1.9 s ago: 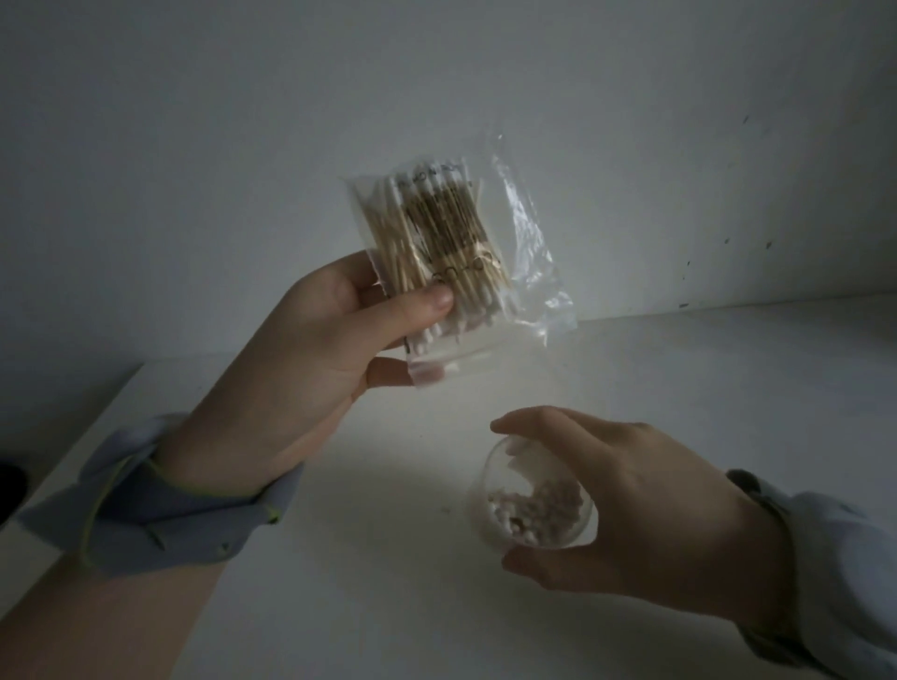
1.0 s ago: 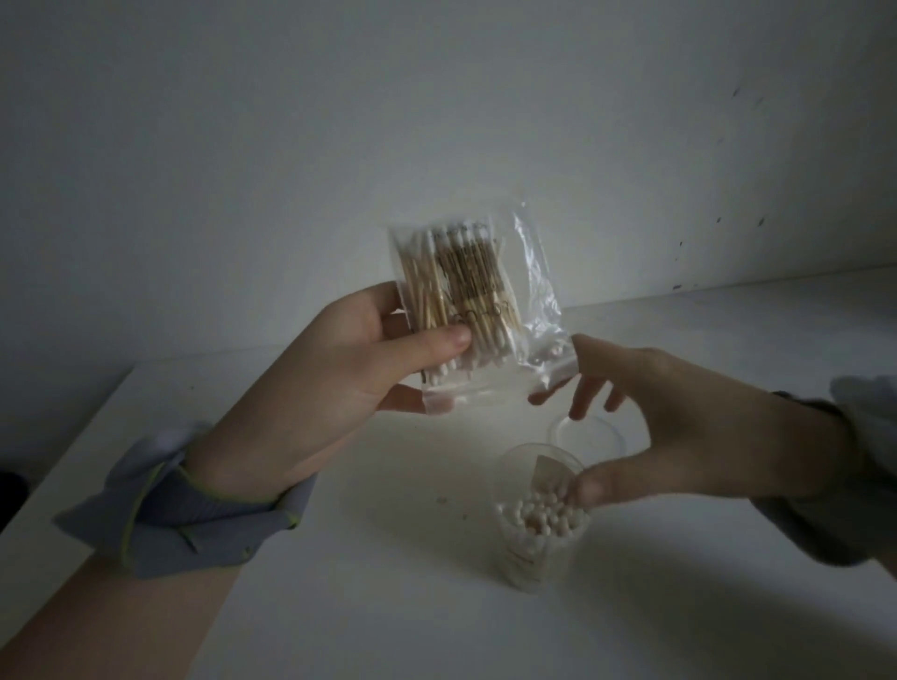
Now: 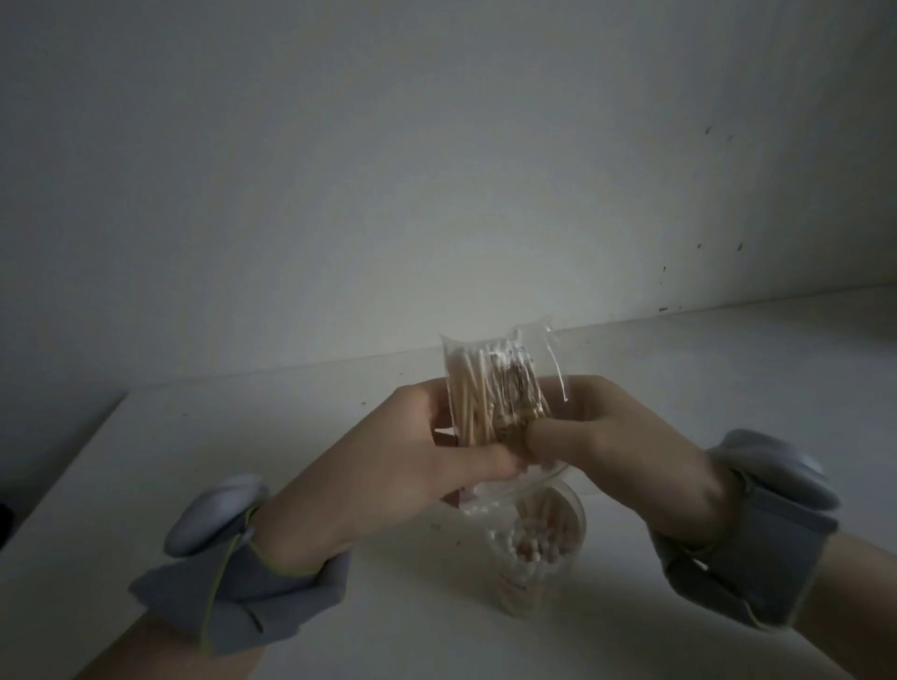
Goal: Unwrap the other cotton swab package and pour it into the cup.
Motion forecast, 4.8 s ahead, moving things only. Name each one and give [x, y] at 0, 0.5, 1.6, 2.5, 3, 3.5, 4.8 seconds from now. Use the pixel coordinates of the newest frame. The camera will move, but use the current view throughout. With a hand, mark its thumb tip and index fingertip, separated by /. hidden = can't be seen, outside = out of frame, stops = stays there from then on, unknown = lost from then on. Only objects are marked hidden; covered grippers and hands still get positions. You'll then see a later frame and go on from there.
clear plastic bag of cotton swabs: [502, 407] [469, 387] [480, 417] [473, 393] [450, 379] [411, 306] [435, 332]
clear plastic cup of cotton swabs: [533, 550] [533, 550] [533, 550] [533, 550] [533, 550] [511, 429] [511, 514]
left hand: [532, 462]/[538, 432] [510, 433]/[495, 427] [501, 457]/[485, 446] [493, 438]/[473, 407] [472, 414]/[468, 378] [461, 360]/[439, 325] [470, 367]/[455, 339]
right hand: [514, 445]/[501, 439] [521, 415]/[515, 428] [512, 457]/[521, 453] [525, 439]/[524, 442] [551, 594]/[484, 474] [482, 494]/[491, 382] [488, 578]/[451, 445]

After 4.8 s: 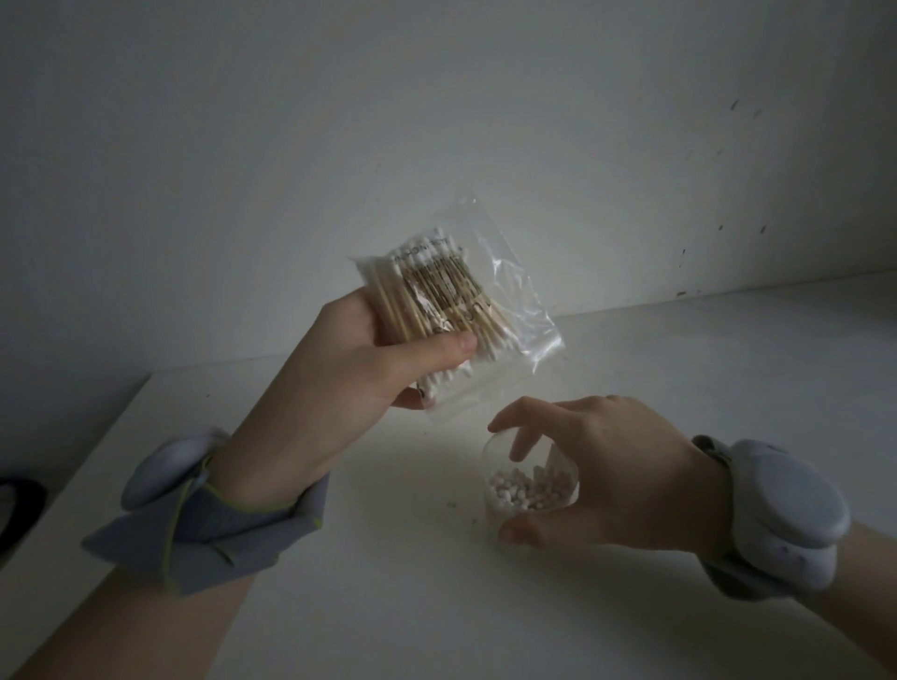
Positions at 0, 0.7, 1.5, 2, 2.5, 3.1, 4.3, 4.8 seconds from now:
clear plastic bag of cotton swabs: [454, 308] [489, 355] [505, 376] [505, 379] [500, 365] [490, 356] [498, 360] [489, 331]
left hand: [490, 343]/[474, 317] [506, 382]/[503, 355] [500, 419]/[497, 403] [498, 418]/[496, 399] [498, 410]/[496, 385] [489, 402]/[485, 381] [501, 413]/[492, 392] [495, 387]/[490, 365]
right hand: [508, 549]/[468, 424] [528, 388]/[519, 396] [520, 409]/[532, 419] [523, 405]/[533, 415] [524, 401]/[539, 413] [530, 389]/[542, 399] [529, 405]/[534, 405] [539, 380]/[539, 380]

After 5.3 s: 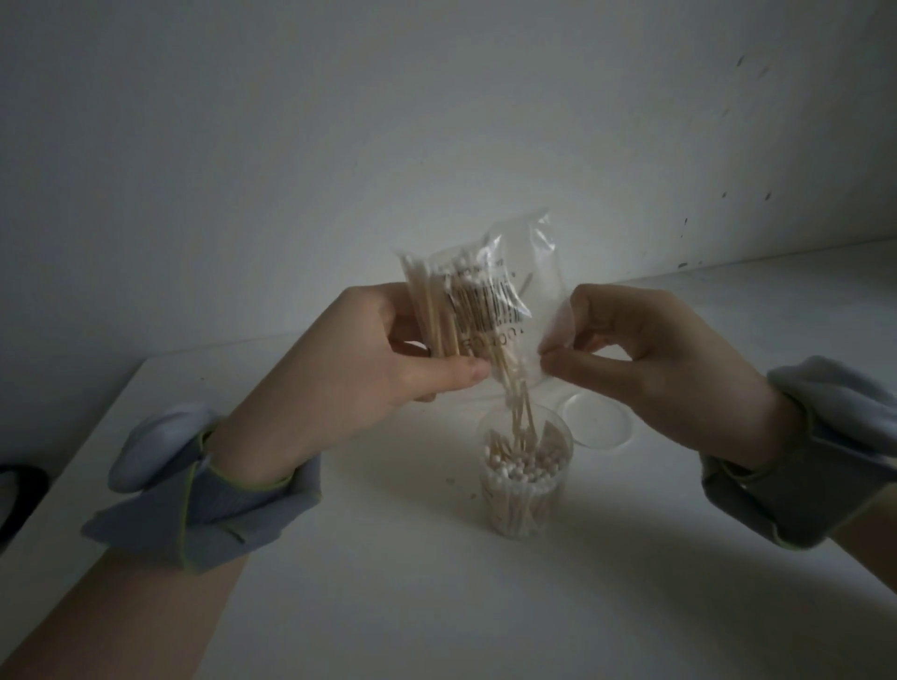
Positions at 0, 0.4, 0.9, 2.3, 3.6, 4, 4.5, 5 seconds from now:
clear plastic bag of cotton swabs: [485, 304] [488, 322] [480, 309] [475, 297] [488, 318] [494, 319] [487, 296] [491, 306]
left hand: [490, 365]/[480, 343] [492, 377]/[492, 355] [478, 365]/[478, 339] [480, 357]/[480, 334] [487, 369]/[482, 347] [503, 371]/[498, 349] [491, 355]/[488, 330] [492, 363]/[491, 343]
right hand: [527, 363]/[537, 360] [524, 363]/[537, 365] [516, 420]/[485, 406] [507, 447]/[507, 447] [528, 364]/[528, 368] [537, 371]/[532, 376] [507, 412]/[493, 394] [506, 421]/[489, 412]

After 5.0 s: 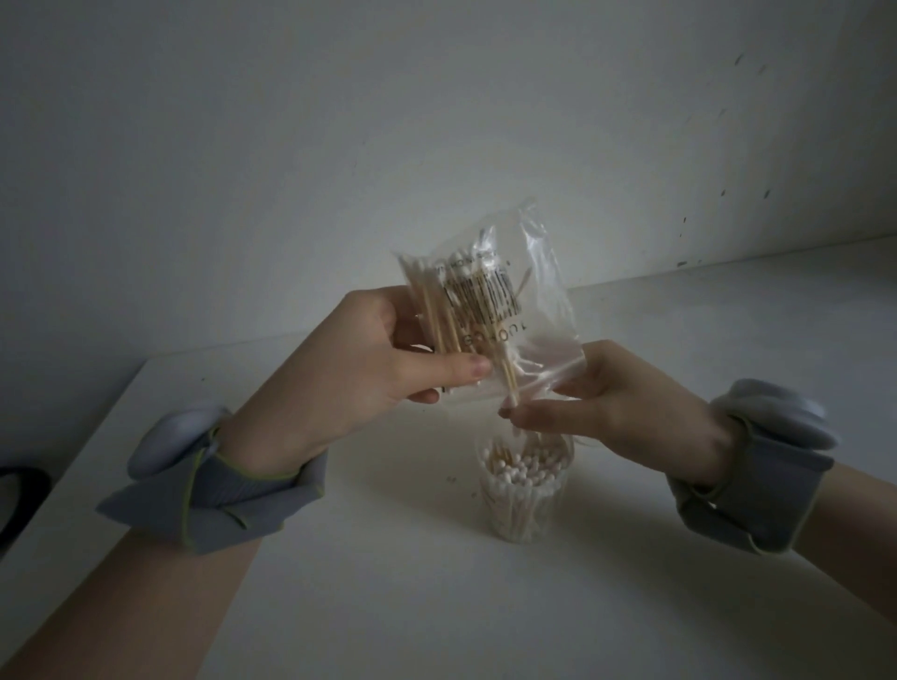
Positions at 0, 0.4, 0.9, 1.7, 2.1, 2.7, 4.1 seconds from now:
clear plastic bag of cotton swabs: [491, 306] [480, 295] [487, 292] [477, 280] stops
left hand: [491, 362]/[490, 342] [487, 351]/[484, 329] [493, 347]/[490, 325] [489, 340]/[489, 322] [491, 347]/[489, 324] [491, 344]/[486, 325] [488, 338]/[484, 316]
right hand: [506, 419]/[489, 411] [505, 431]/[493, 424] [496, 424]/[491, 413] [503, 408]/[478, 417] [505, 417]/[476, 422] [515, 418]/[495, 419] [472, 441]/[459, 434]

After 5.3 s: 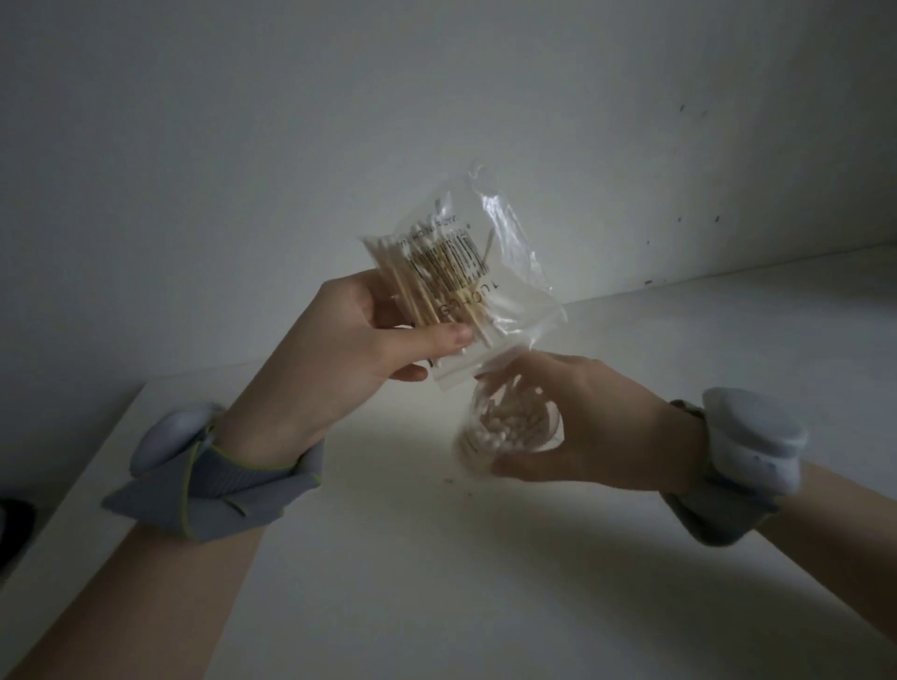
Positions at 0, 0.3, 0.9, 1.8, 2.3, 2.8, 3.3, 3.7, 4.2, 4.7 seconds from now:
clear plastic bag of cotton swabs: [461, 276] [474, 266] [489, 290] [495, 277] [483, 285] [494, 286] [478, 273] stops
clear plastic cup of cotton swabs: [505, 426] [521, 413] [497, 412] [521, 432] [539, 433] [549, 420] [549, 428] [558, 423] [543, 418] [536, 417]
left hand: [467, 327]/[463, 309] [481, 320]/[480, 299] [495, 340]/[491, 319] [506, 342]/[507, 320] [501, 352]/[502, 320] [512, 347]/[509, 324] [494, 331]/[498, 318] stops
right hand: [487, 469]/[471, 371] [491, 458]/[499, 351] [495, 452]/[487, 367] [495, 471]/[511, 375] [506, 469]/[535, 367] [509, 456]/[544, 366] [509, 458]/[535, 361] [519, 450]/[547, 349] [518, 452]/[545, 353] [505, 454]/[531, 362]

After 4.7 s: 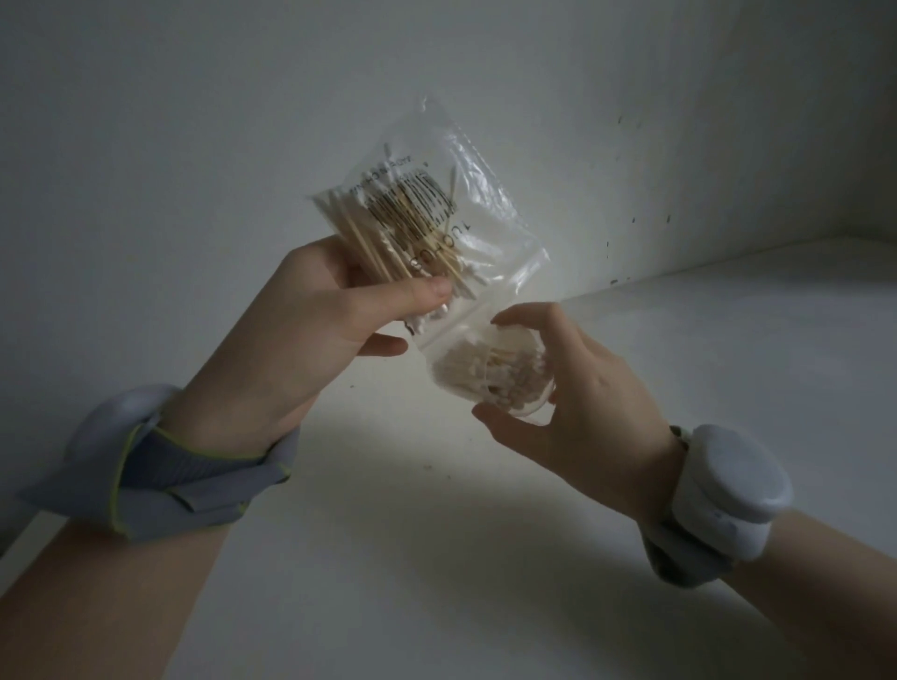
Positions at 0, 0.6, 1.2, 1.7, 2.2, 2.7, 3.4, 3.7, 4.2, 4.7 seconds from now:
clear plastic bag of cotton swabs: [428, 224] [432, 234] [433, 236] [440, 247] [447, 256] [430, 243] stops
clear plastic cup of cotton swabs: [495, 367] [500, 380] [498, 382] [499, 406] [505, 442] [492, 413] [492, 393] [489, 390] [490, 393] [499, 388]
left hand: [445, 277]/[451, 270] [450, 284]/[458, 281] [452, 287]/[457, 278] [458, 297]/[462, 289] [463, 303]/[471, 293] [451, 291]/[453, 283] [452, 289]/[452, 278] [456, 295]/[452, 282] stops
right hand: [471, 411]/[489, 322] [463, 418]/[491, 329] [462, 421]/[484, 326] [453, 442]/[468, 345] [459, 468]/[459, 373] [459, 452]/[501, 370] [473, 425]/[483, 403] [474, 419]/[482, 394] [486, 416]/[491, 386] [499, 403]/[515, 401]

